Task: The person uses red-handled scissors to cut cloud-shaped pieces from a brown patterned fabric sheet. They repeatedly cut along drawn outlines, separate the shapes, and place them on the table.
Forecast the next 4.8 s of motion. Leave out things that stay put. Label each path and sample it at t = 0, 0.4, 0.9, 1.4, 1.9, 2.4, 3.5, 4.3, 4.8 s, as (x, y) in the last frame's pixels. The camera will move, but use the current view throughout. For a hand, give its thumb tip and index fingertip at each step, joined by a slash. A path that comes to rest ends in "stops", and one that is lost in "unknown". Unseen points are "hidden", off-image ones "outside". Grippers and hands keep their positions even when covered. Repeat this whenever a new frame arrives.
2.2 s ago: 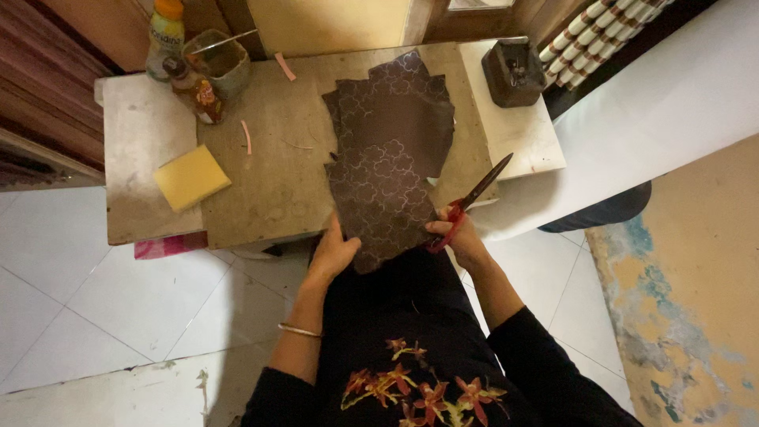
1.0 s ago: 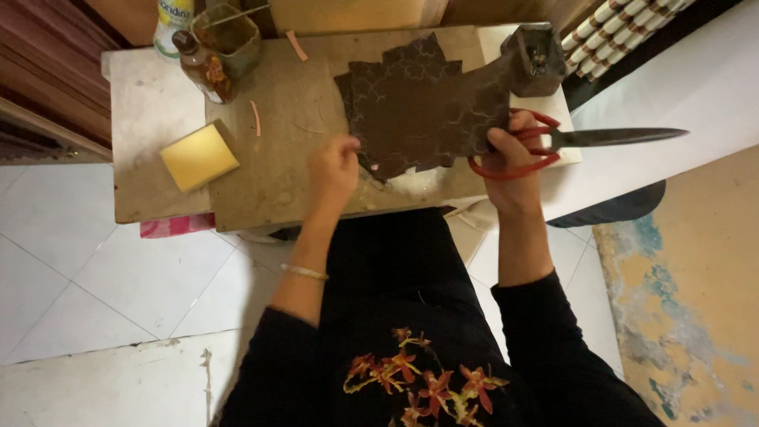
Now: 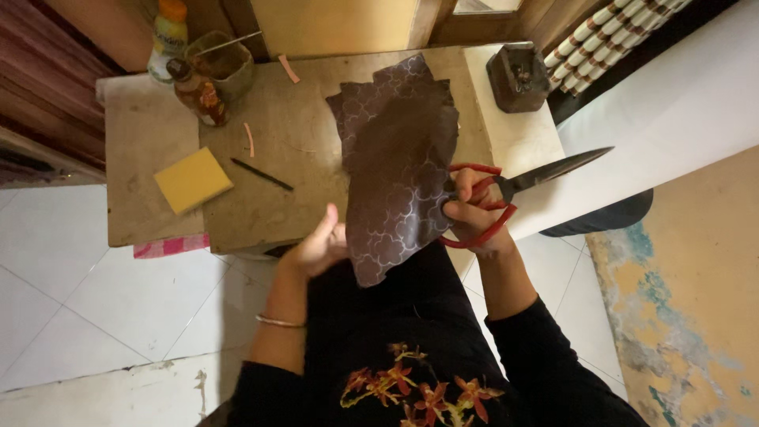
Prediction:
red-handled scissors: (508, 190) (489, 206) (451, 277) (489, 251) (525, 206) (519, 188) (420, 268) (425, 276) (423, 279)
brown fabric sheet covered in cloud outlines: (400, 196) (352, 177) (342, 171) (393, 176) (398, 192) (371, 173) (349, 182) stops
left hand: (331, 209)/(376, 240) (354, 215)/(351, 185) (361, 221)/(347, 194) (399, 255)/(401, 227) (302, 245)/(325, 195) (337, 216)/(334, 203) (358, 231)/(360, 223) (369, 226)/(367, 219) (372, 228)/(371, 224)
right hand: (446, 207)/(468, 199) (455, 219)/(466, 216) (435, 307)/(439, 289) (435, 252)/(435, 236) (481, 214)/(494, 210) (487, 192)/(492, 178) (413, 276)/(416, 288) (416, 289)/(424, 296) (417, 295)/(428, 305)

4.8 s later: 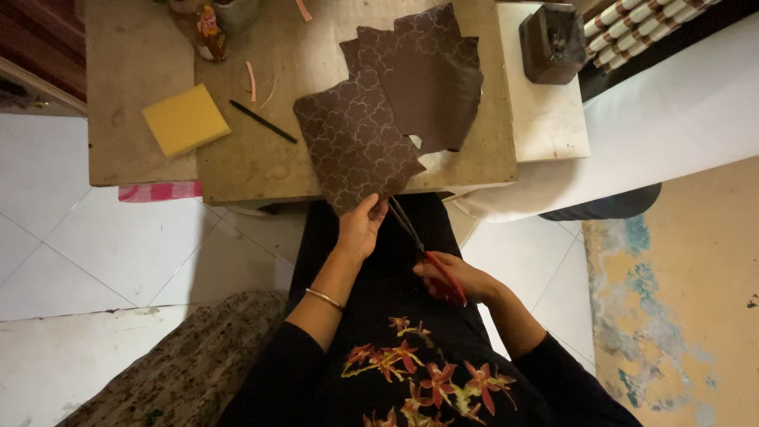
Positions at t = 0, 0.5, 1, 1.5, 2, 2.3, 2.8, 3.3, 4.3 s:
red-handled scissors: (423, 251) (418, 249) (411, 242) (403, 228) (404, 228) (403, 225) (401, 222) (398, 222) (395, 216)
right hand: (416, 267)/(425, 277) (410, 263)/(420, 275) (403, 250)/(410, 261) (398, 232)/(396, 249) (400, 228)/(396, 250) (402, 225)/(399, 250) (401, 223)/(397, 247) (402, 221)/(397, 248) (398, 219)/(388, 242)

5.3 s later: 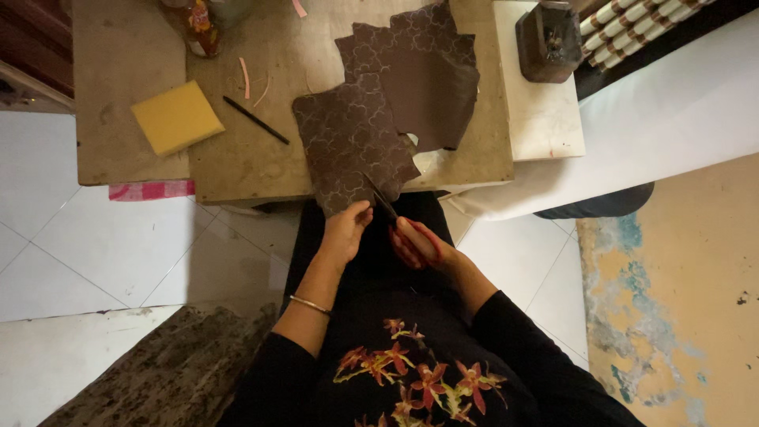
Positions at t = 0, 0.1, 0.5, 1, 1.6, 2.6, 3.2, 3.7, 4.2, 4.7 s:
red-handled scissors: (396, 217) (396, 218) (384, 223) (392, 224) (405, 235) (412, 231) (413, 230) stops
brown fabric sheet covered in cloud outlines: (352, 145) (355, 146) (357, 144) (365, 151) (372, 154) (375, 160) (380, 164) (383, 165) (384, 167) (388, 172)
left hand: (367, 201)/(365, 200) (363, 200)/(364, 201) (361, 190)/(345, 178) (361, 190)/(358, 186) (374, 195)/(369, 183) (377, 198)/(369, 184) (382, 203)/(377, 191) (388, 202)/(384, 187) (381, 187)/(380, 177) (386, 194)/(380, 179)
right hand: (399, 219)/(399, 244) (400, 219)/(402, 247) (385, 228)/(381, 248) (395, 232)/(388, 248) (416, 253)/(392, 252) (427, 259)/(408, 253) (429, 260)/(413, 256) (426, 257)/(407, 253) (418, 254)/(410, 247) (417, 257)/(416, 251)

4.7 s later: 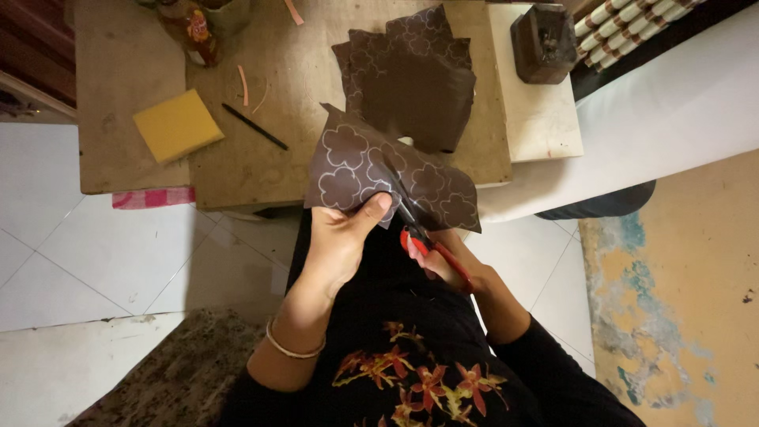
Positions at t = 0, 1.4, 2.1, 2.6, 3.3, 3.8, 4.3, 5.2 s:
red-handled scissors: (416, 230) (424, 232) (423, 228) (426, 231) (410, 223) (470, 275) (438, 250) (420, 241)
brown fabric sheet covered in cloud outlines: (385, 176) (391, 182) (396, 186) (404, 191) (359, 146) (325, 142) (380, 153) (380, 140)
left hand: (383, 198)/(377, 182) (385, 212)/(385, 201) (388, 221)/(389, 198) (387, 230)/(393, 205) (375, 166)/(364, 168) (339, 158)/(325, 115) (368, 190)/(354, 124) (373, 178)/(327, 117)
right hand: (416, 259)/(415, 254) (435, 259)/(425, 244) (489, 262)/(426, 206) (445, 234)/(426, 211) (405, 243)/(396, 235) (539, 301)/(453, 292) (460, 268)/(431, 277) (430, 270)/(411, 267)

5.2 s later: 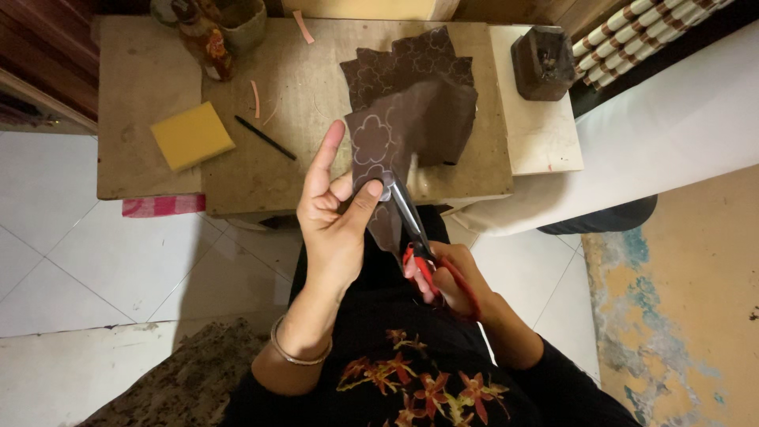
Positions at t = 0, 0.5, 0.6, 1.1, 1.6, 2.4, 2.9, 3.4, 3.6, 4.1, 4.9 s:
red-handled scissors: (422, 249) (413, 246) (411, 246) (408, 246) (413, 251) (415, 247) (422, 246) (432, 247) (435, 247) (446, 248) (454, 249)
brown fabric sheet covered in cloud outlines: (384, 148) (371, 155) (369, 156) (360, 151) (361, 151) (358, 163) (359, 168) (363, 176) (369, 179) (375, 184) (383, 191)
left hand: (377, 184)/(334, 127) (371, 180)/(334, 135) (369, 178)/(337, 132) (363, 175)/(354, 168) (360, 175)/(357, 165) (368, 186)/(361, 166) (373, 190)/(369, 170) (375, 198)/(374, 177) (377, 204)/(378, 188) (376, 210)/(377, 200) (381, 221)/(388, 200)
right hand: (432, 277)/(413, 274) (412, 272)/(404, 263) (405, 274)/(405, 260) (416, 269)/(398, 271) (431, 265)/(401, 278) (417, 276)/(412, 272) (438, 278)/(426, 271) (449, 284)/(430, 268) (458, 283)/(436, 267) (463, 282)/(445, 261) (473, 287)/(461, 264)

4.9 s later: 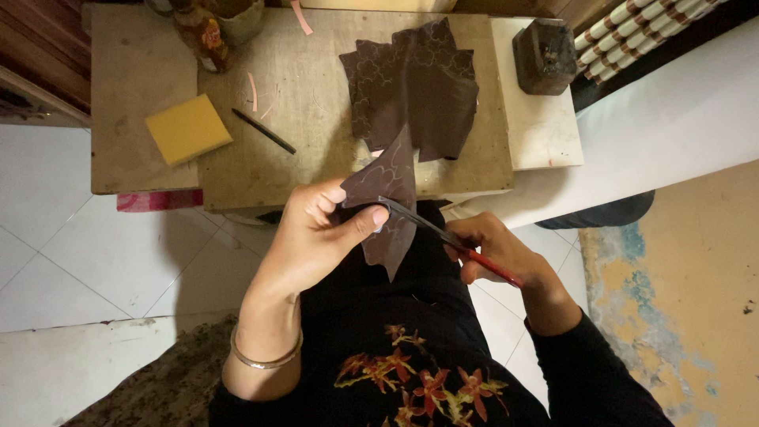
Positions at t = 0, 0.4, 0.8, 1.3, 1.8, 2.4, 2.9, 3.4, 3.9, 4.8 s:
red-handled scissors: (455, 244) (452, 243) (432, 250) (437, 249) (447, 241) (441, 248) (434, 252) (434, 253) (432, 254) (447, 249)
brown fabric sheet covered in cloud outlines: (385, 186) (385, 181) (384, 174) (383, 176) (380, 171) (382, 166) (397, 161) stops
left hand: (384, 217)/(391, 196) (385, 210)/(392, 196) (386, 204)/(390, 194) (381, 209)/(388, 195) (381, 202)/(388, 186) (382, 206)/(391, 186) (392, 201)/(397, 191) (397, 204)/(400, 181) (396, 205)/(399, 181) (394, 203)/(400, 194)
right hand: (476, 283)/(463, 260) (483, 280)/(444, 261) (453, 286)/(429, 274) (462, 283)/(450, 276) (451, 264)/(458, 265) (450, 283)/(435, 263) (442, 287)/(433, 276) (448, 294)/(437, 280) (447, 290)/(441, 282) (461, 284)/(445, 264)

